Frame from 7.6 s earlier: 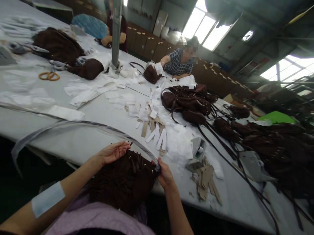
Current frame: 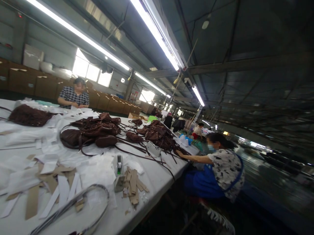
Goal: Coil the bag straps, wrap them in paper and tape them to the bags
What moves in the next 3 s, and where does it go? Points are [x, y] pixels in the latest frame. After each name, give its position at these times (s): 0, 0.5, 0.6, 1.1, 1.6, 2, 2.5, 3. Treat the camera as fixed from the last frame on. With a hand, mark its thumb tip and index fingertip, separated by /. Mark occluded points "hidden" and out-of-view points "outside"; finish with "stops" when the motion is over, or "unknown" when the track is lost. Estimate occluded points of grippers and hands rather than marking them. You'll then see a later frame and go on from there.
plastic-sleeved bag strap: hidden hidden hidden outside outside [9, 186] [5, 186] [8, 188]

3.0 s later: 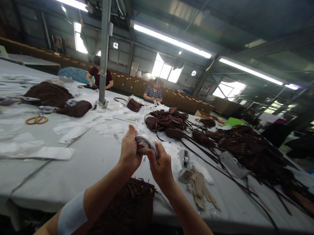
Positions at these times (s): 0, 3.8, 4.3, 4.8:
plastic-sleeved bag strap: [146, 144] hidden hidden [133, 160]

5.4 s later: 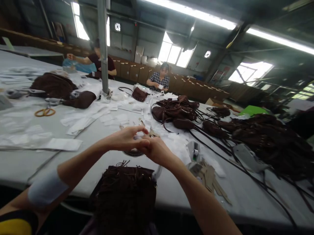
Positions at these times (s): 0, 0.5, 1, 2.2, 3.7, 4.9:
plastic-sleeved bag strap: [134, 148] [136, 151] [140, 150] [113, 163] [132, 143] [146, 172]
left hand: [149, 142]/[149, 137] [139, 132]/[137, 137] [144, 131]/[142, 135] [115, 145]/[122, 148] [126, 132]/[124, 134] [148, 163]/[144, 170]
right hand: [140, 146]/[141, 147] [154, 164]/[148, 174] [158, 150]/[148, 155] [144, 162]/[149, 166] unknown

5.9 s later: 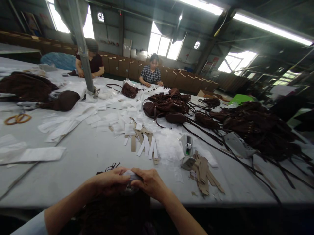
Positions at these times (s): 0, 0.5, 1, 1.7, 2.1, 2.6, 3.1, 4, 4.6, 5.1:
plastic-sleeved bag strap: [131, 180] [125, 168] [126, 170] [128, 178] [129, 173] [128, 169] [134, 170] [138, 174] [133, 176] [133, 187]
white and brown paper strip: hidden [155, 149] [153, 142] [154, 141] [164, 144] [154, 168] [131, 177] [129, 170] [130, 187] [132, 180]
left hand: [129, 175]/[129, 177] [126, 159]/[120, 170] [123, 160]/[120, 170] [125, 167]/[123, 177] [127, 163]/[125, 172] [123, 161]/[124, 168] [130, 166]/[130, 166] [131, 174]/[132, 178] [126, 171]/[124, 178] [132, 188]/[132, 191]
right hand: [131, 184]/[130, 172] [157, 147]/[153, 148] [151, 148]/[154, 148] [159, 147]/[161, 146] [167, 148]/[166, 148] [152, 162]/[150, 166] [133, 174]/[132, 183] [131, 179]/[130, 181] [134, 196]/[131, 184] [134, 185]/[131, 187]

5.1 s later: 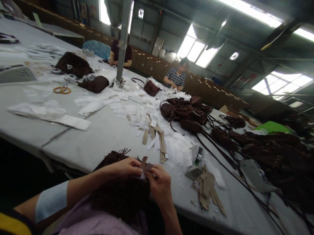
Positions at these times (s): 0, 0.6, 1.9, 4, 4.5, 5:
plastic-sleeved bag strap: [145, 172] [145, 182] [141, 182] [148, 178] [147, 178] [149, 174]
white and brown paper strip: [145, 166] [148, 177] [146, 172] [145, 170] [144, 169] [146, 166]
piece of clear tape: hidden hidden hidden hidden [200, 172] [188, 180]
left hand: [145, 172]/[142, 175] [142, 185]/[142, 188] [146, 168]/[140, 177] [145, 167]/[139, 175] [144, 167]/[137, 174] [146, 165]/[141, 171]
right hand: [147, 171]/[144, 172] [147, 178]/[144, 168] [149, 178]/[144, 171] unknown

